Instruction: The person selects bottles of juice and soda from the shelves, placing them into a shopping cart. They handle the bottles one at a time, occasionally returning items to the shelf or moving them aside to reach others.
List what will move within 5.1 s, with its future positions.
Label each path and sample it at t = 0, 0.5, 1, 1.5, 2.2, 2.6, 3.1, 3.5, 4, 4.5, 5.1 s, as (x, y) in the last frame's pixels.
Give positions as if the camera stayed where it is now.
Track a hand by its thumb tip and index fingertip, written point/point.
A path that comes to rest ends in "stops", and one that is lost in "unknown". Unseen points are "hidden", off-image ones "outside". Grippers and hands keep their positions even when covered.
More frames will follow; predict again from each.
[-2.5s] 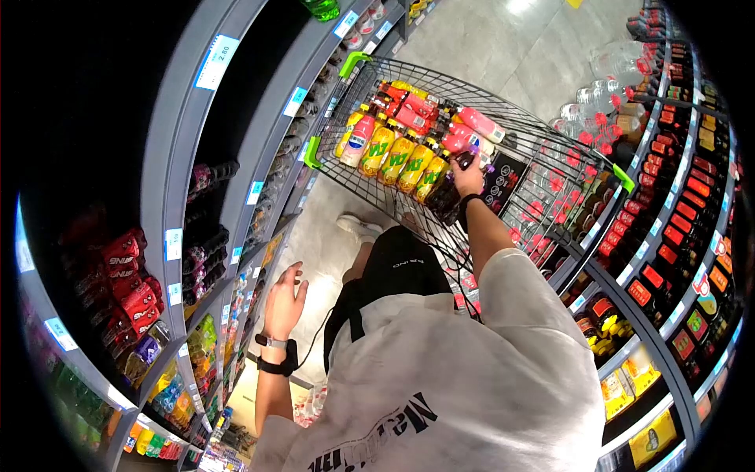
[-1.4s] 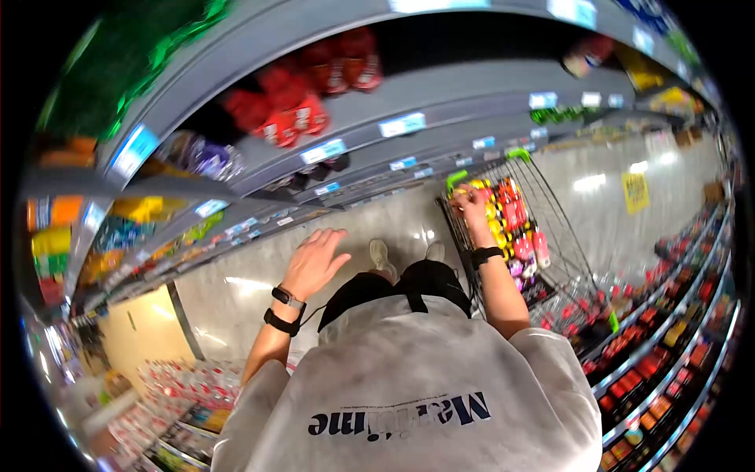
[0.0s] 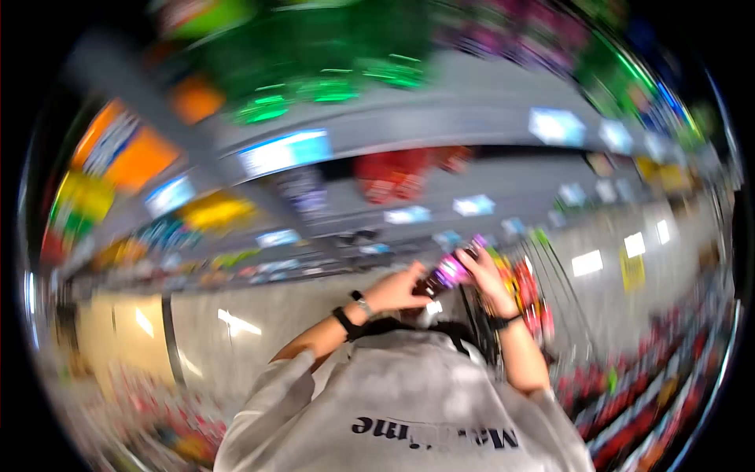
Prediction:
dark soda bottle with purple label: (448, 271) (545, 304) (560, 314) (505, 334) hidden hidden hidden hidden hidden hidden hidden
dark soda bottle with purple label: hidden hidden hidden hidden hidden hidden (384, 233) (364, 237) (388, 237) (477, 260) (542, 299)
left hand: (431, 303)/(422, 272) (507, 326)/(520, 291) (515, 327)/(528, 303) (477, 319)/(479, 294) (452, 314)/(449, 294) (384, 309)/(378, 291) (301, 315)/(297, 299) (293, 301)/(292, 287) (321, 284)/(322, 279) (416, 289)/(415, 289) (500, 306)/(500, 303)
right hand: (462, 249)/(457, 246) (551, 290)/(556, 284) (565, 302)/(582, 300) (512, 322)/(519, 309) (513, 318)/(510, 316) (470, 253)/(470, 244) (386, 232)/(395, 221) (362, 236)/(367, 226) (400, 226)/(403, 223) (473, 259)/(479, 253) (536, 292)/(539, 285)

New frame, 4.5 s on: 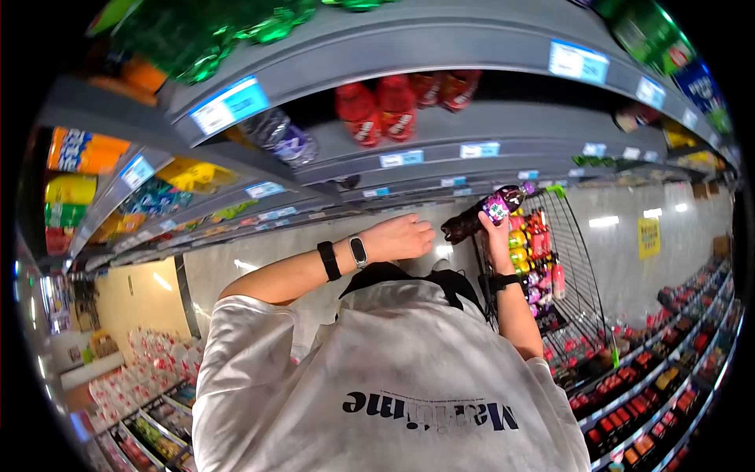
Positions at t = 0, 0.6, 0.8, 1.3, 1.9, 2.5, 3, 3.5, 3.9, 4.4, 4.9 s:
dark soda bottle with purple label: (486, 212) (545, 258) (551, 271) (555, 277) (563, 263) (558, 253) (538, 262) (511, 271) (519, 267) stops
left hand: (414, 242)/(413, 241) (509, 267)/(510, 262) (510, 270)/(518, 268) (539, 275)/(541, 273) (542, 275)/(546, 257) (545, 276)/(543, 254) (487, 265)/(487, 243) (424, 269)/(425, 254) (403, 270)/(404, 253) (315, 269)/(315, 250) (258, 289)/(251, 270)
right hand: (482, 209)/(490, 203) (551, 253)/(555, 246) (558, 267)/(561, 259) (561, 273)/(565, 266) (586, 257)/(577, 252) (580, 241)/(594, 238) (555, 248)/(577, 247) (521, 254)/(538, 251) (504, 264)/(514, 257) (373, 186)/(383, 169) (328, 181)/(333, 163)

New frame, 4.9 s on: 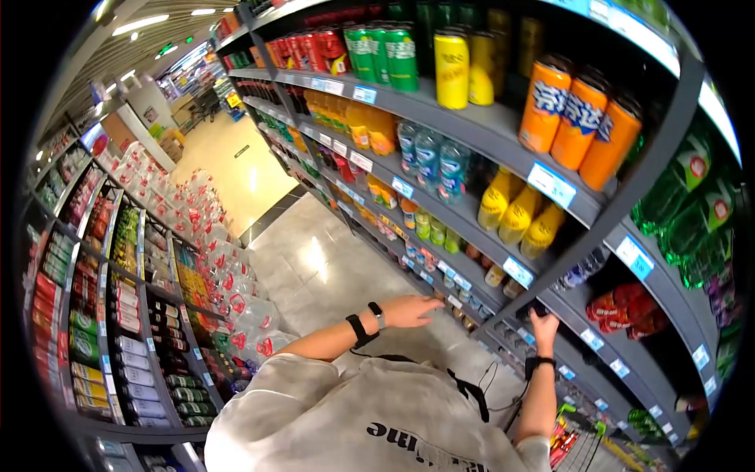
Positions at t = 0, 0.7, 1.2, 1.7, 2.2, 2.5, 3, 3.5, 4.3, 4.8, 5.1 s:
dark soda bottle with purple label: (533, 309) (568, 378) (587, 419) (596, 444) (574, 457) (557, 453) (548, 449) stops
wire shopping cart with green corners: (576, 442) (576, 442) (576, 442) (576, 442) (576, 442) (576, 442) (576, 442) (576, 442) (576, 442) (576, 442) outside
left hand: (431, 317)/(441, 299) (536, 386)/(538, 369) (559, 426)/(564, 407) (564, 451)/(585, 433) (541, 425)/(557, 410) (522, 416)/(538, 401) (526, 406)/(541, 394) (495, 353)/(509, 352) (438, 321)/(446, 313) (445, 336)/(462, 328) (421, 336)/(439, 323)
right hand: (533, 304)/(545, 297) (596, 373)/(595, 368) (607, 412)/(614, 412) (612, 439)/(627, 439) (583, 451)/(591, 463) (563, 445)/(573, 457) (544, 453)/(543, 452) outside (470, 374)/(472, 367) (532, 425)/(540, 415) (518, 466)/(520, 468)

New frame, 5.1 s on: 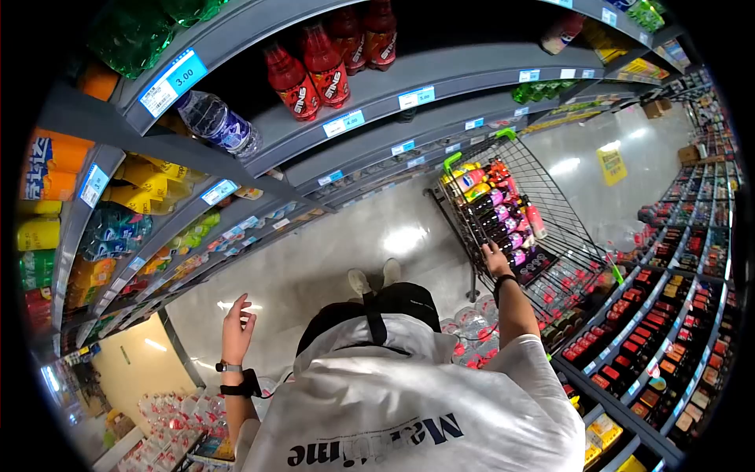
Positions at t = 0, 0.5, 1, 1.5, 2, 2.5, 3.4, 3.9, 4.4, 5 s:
wire shopping cart with green corners: (526, 224) (522, 239) (481, 259) (435, 284) (415, 294) stops
yellow Schweppes bottle: (136, 198) (136, 198) (136, 198) (136, 198) (136, 198) (136, 198) (131, 260) (284, 278) (352, 250) (346, 254)
left hand: (253, 314)/(246, 292) (248, 331)/(241, 311) (215, 338)/(209, 320) (175, 342)/(169, 325) (171, 324)/(167, 308) (174, 324)/(170, 310) (157, 305)/(138, 287) (263, 307)/(263, 273) (242, 304)/(243, 282) (199, 325)/(201, 315)
right hand: (483, 242)/(490, 238) (481, 250)/(481, 253) (427, 280)/(428, 284) (373, 308)/(378, 306) (352, 326)/(353, 316) (169, 268)/(162, 246) (109, 259)/(115, 242) (283, 269)/(311, 246) (366, 233)/(383, 226) (330, 263)/(335, 255)

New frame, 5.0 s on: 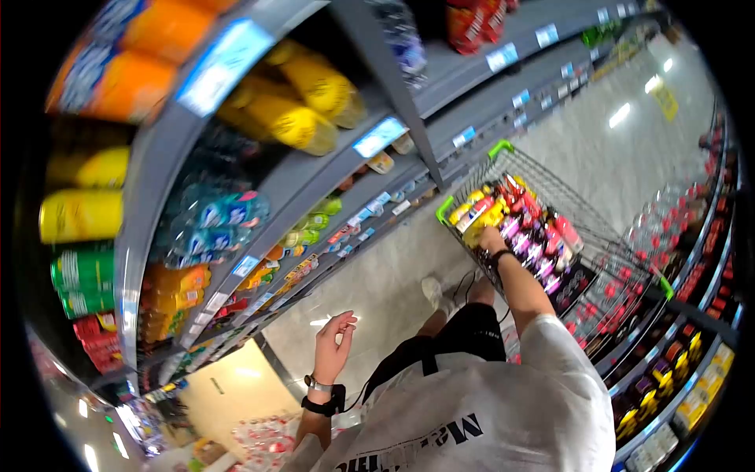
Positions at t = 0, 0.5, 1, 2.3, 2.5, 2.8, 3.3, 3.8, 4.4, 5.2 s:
yellow Schweppes bottle: (283, 119) (294, 119) (326, 153) (482, 187) stops
yellow Schweppes bottle: (319, 85) (319, 85) (319, 85) (319, 85) (319, 85) (319, 85) (306, 192) (483, 247) (485, 214) (488, 219)
left hand: (351, 324)/(351, 311) (300, 337)/(299, 325) (309, 327)/(299, 307) (346, 310)/(345, 293) (331, 312)/(329, 294) (317, 311)/(314, 295) (311, 327)/(301, 308) (387, 317)/(387, 288) (365, 291)/(361, 258) (326, 271)/(320, 247)
right hand: (472, 233)/(474, 225) (252, 131)/(264, 78) (258, 169)/(277, 155) (460, 218)/(448, 206) (443, 197)/(437, 193) (320, 129)/(333, 71) (294, 235)/(295, 170) (466, 249)/(486, 227) (471, 207)/(488, 210) (471, 232)/(477, 227)

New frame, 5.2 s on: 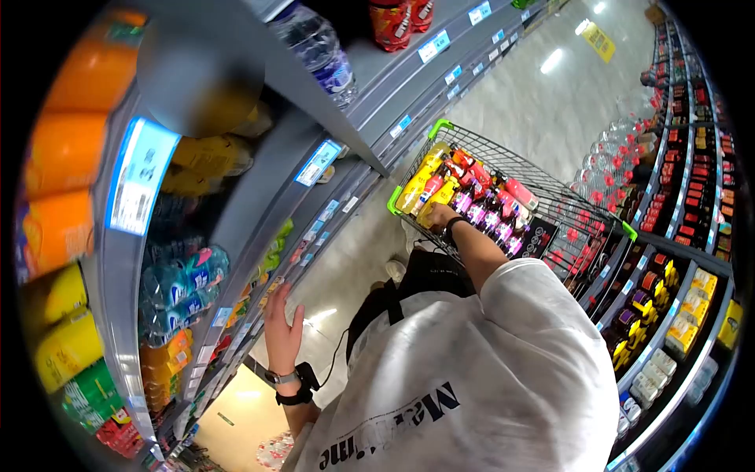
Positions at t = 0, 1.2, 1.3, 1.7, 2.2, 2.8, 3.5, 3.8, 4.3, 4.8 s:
clear bottle with teal label and cap: (189, 274) (176, 284) (196, 292) (344, 229) (509, 205) (517, 204) (512, 199) stops
clear bottle with teal label and cap: (179, 310) (179, 310) (179, 310) (179, 310) (179, 310) (179, 310) (179, 310) (172, 306) (253, 291) (476, 188)
left hand: (300, 304)/(288, 283) (252, 349)/(237, 334) (255, 343)/(229, 325) (342, 278)/(316, 247) (448, 258)/(450, 225) (404, 276)/(396, 241) (254, 354)/(234, 343) (238, 380)/(220, 371) (263, 344)/(236, 330) (362, 288)/(352, 257)
right hand: (425, 215)/(429, 208) (188, 315)/(170, 267) (205, 322)/(188, 274) (355, 228)/(356, 197) (505, 217)/(514, 188) (511, 208)/(515, 192) (287, 292)/(277, 273) (184, 319)/(169, 288) (245, 319)/(243, 275) (470, 195)/(477, 190)

